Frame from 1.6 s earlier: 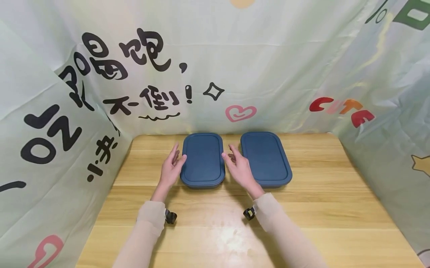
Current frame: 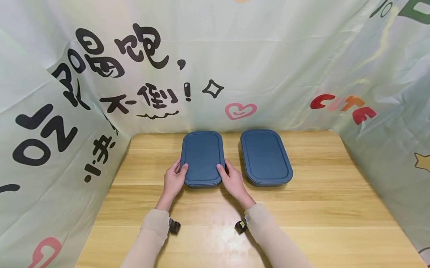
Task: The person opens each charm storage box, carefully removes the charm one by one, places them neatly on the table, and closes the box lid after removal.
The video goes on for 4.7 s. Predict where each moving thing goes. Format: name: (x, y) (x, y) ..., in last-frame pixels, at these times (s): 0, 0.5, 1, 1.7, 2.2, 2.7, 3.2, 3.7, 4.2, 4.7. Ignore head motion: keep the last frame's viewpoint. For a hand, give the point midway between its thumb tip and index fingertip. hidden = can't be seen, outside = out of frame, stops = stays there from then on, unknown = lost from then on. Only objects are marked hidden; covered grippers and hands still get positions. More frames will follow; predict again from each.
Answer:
blue box lid: (203, 158) (202, 157) (202, 157) (202, 156) (200, 152) (194, 149) (188, 150) (186, 153) (180, 157) (176, 159)
left hand: (187, 161) (186, 160) (186, 160) (185, 159) (183, 157) (178, 156) (175, 158) (182, 143) (192, 134) (180, 135)
right hand: (224, 161) (224, 161) (224, 161) (224, 161) (223, 153) (216, 148) (206, 148) (201, 151) (192, 154) (181, 158)

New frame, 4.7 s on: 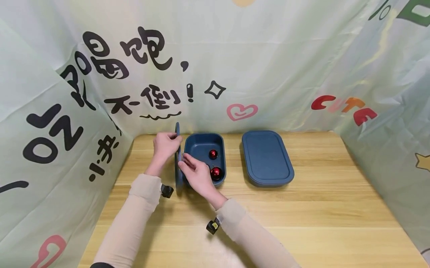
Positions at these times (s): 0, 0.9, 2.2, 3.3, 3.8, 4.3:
blue box lid: (178, 159) (161, 162) (161, 172) (161, 164) stops
left hand: (183, 135) (150, 143) (156, 166) (164, 162) (164, 162) (172, 154)
right hand: (184, 158) (166, 192) (168, 203) (166, 189) (164, 192) (174, 179)

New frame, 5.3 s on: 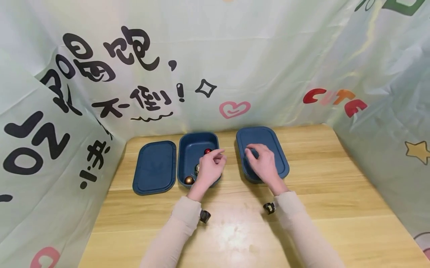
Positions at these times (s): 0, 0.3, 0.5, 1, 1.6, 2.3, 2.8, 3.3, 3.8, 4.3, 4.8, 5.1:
blue box lid: (262, 153) (262, 153) (262, 153) (261, 153) (261, 153) (260, 153) (258, 153) (258, 153) (266, 149) (275, 148) (277, 149) (280, 152)
left hand: (229, 153) (242, 154) (246, 155) (248, 160) (248, 160) (247, 160) (245, 160) (244, 159) (257, 152) (274, 150) (279, 152) (283, 154)
right hand: (250, 148) (265, 146) (272, 147) (283, 151) (286, 153) (284, 153) (282, 153) (283, 153) (290, 152) (293, 157) (292, 157) (286, 145)

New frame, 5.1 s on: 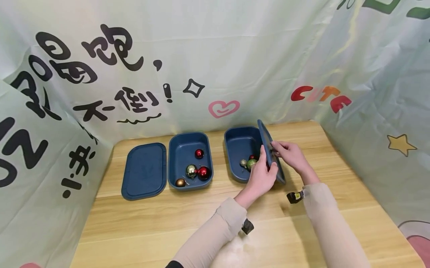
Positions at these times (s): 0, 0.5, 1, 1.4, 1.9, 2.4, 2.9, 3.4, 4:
blue box lid: (270, 150) (272, 151) (276, 150) (288, 151) (293, 160) (293, 168) (289, 169) (288, 169) (287, 158)
left hand: (273, 152) (279, 153) (287, 159) (300, 175) (304, 189) (305, 197) (305, 198) (305, 208) (300, 194)
right hand: (276, 142) (271, 135) (276, 132) (295, 133) (311, 144) (311, 158) (304, 162) (300, 176) (298, 168)

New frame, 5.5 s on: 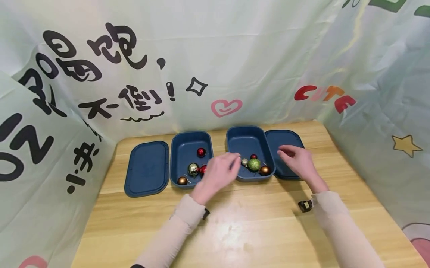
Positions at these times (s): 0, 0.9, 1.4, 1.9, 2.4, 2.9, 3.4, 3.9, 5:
shiny gold ball ornament: (193, 170) (193, 170) (193, 170) (193, 170) (188, 169) (184, 170) (185, 166) (188, 176) (189, 204)
left hand: (244, 159) (177, 149) stops
right hand: (283, 150) (222, 154) (203, 157) (196, 166) (191, 169) (186, 170) (188, 166) (192, 176) (192, 205)

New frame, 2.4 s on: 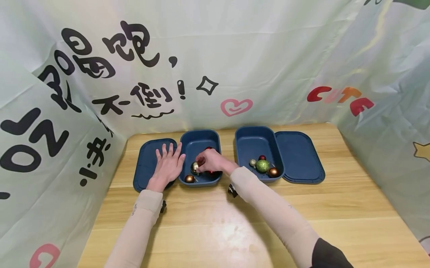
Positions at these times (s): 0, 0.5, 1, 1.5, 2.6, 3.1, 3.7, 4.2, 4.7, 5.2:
shiny gold ball ornament: (196, 167) (192, 168) (193, 165) (196, 175) (196, 203) (197, 204) stops
right hand: (199, 168) (194, 169) (196, 165) (200, 175) (199, 204) (200, 205) (201, 204) (201, 206) stops

